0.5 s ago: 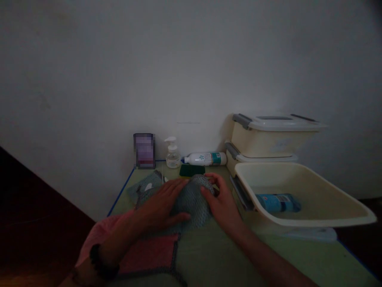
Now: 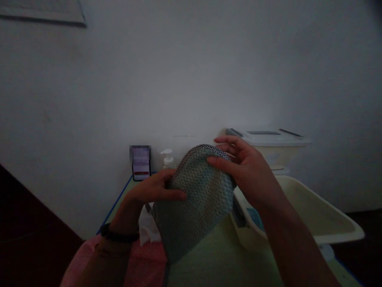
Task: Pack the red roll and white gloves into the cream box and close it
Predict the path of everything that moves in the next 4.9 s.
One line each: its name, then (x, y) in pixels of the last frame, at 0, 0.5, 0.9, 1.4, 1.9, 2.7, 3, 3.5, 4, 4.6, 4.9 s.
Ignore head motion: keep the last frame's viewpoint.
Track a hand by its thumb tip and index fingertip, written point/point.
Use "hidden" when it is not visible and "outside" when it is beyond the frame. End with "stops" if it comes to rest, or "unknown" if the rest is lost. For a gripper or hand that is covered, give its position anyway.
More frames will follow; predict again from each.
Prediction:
green cloth with checkered trim: (194, 199) (197, 205) (189, 190) (195, 199) (202, 193) (199, 190) (202, 185) (199, 184) (200, 175) (194, 183) (196, 177)
left hand: (187, 198)/(194, 185) (188, 180)/(189, 173) (188, 176)/(185, 169) (186, 169)/(177, 164) (183, 170)/(174, 163) (176, 161)/(178, 165) (179, 159)/(175, 165) (173, 158)/(171, 161) (176, 158)/(172, 163) (174, 154)/(170, 157) (174, 153)/(171, 156)
right hand: (208, 158)/(213, 142) (219, 177)/(210, 173) (220, 177)/(213, 168) (223, 178)/(215, 172) (224, 171)/(216, 165) (227, 167)/(223, 161) (230, 169)/(236, 167) (230, 163)/(217, 171) (224, 160)/(224, 166) (219, 164)/(222, 167) (221, 165)/(224, 163)

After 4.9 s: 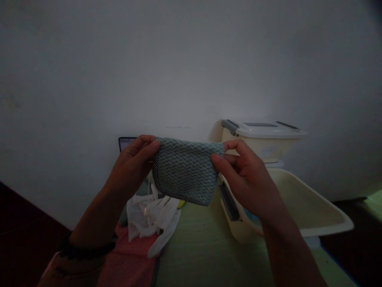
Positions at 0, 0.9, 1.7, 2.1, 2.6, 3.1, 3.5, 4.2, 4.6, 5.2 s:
green cloth with checkered trim: (186, 170) (188, 177) (169, 225) (175, 218) (174, 218) (178, 229) (175, 222) (175, 215) (173, 217) (196, 179)
left hand: (162, 144)/(158, 146) (168, 154)/(158, 140) (162, 209)/(158, 191) (169, 216)/(167, 203) (163, 211)/(167, 206) (155, 219)/(158, 219) (153, 208)/(159, 223) (166, 217)/(162, 212) (164, 220)/(165, 208) (190, 178)/(187, 172)
right hand: (213, 156)/(217, 155) (215, 152)/(221, 149) (175, 215)/(186, 193) (184, 211)/(183, 202) (185, 215)/(179, 212) (196, 215)/(190, 216) (201, 206)/(192, 219) (183, 214)/(186, 213) (180, 219)/(184, 210) (207, 180)/(201, 172)

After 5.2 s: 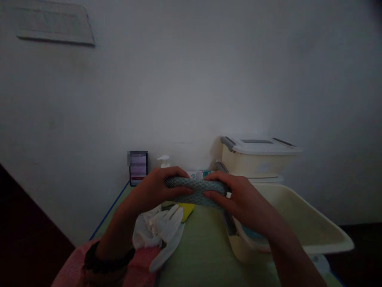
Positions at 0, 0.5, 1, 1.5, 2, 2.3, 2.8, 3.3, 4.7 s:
green cloth with checkered trim: (196, 191) (198, 195) (195, 194) (198, 191) (227, 190) (248, 190) (247, 207) (243, 217) (243, 218)
blue bottle: (260, 225) (260, 225) (260, 225) (260, 225) (260, 225) (260, 225) (260, 225) (269, 237) (272, 233)
left hand: (191, 190)/(189, 185) (190, 208)/(186, 204) (186, 220)/(189, 209) (189, 204)/(184, 205) (219, 200)/(214, 199) (229, 195)/(223, 197) (232, 195)/(230, 192) (234, 197)/(230, 194) (233, 199)/(230, 194)
right hand: (205, 193)/(201, 185) (203, 199)/(203, 186) (204, 190)/(207, 195) (210, 197)/(208, 182) (234, 197)/(230, 187) (253, 192)/(246, 187) (255, 209)/(246, 206) (249, 218)/(241, 216) (250, 218)/(242, 221)

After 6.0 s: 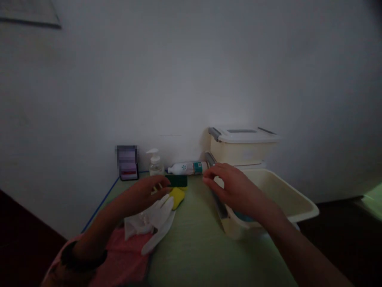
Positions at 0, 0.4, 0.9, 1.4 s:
white gloves: (151, 222) (139, 221) (145, 221) (146, 225)
gray-green cloth: (128, 198) (128, 198) (130, 202) (139, 203)
left hand: (169, 190)/(170, 189) (133, 199)/(135, 191) (140, 201)/(139, 192) (147, 203)/(147, 200)
right hand: (206, 179)/(204, 182) (153, 224)/(148, 207) (168, 219)/(163, 211) (155, 238)/(147, 224)

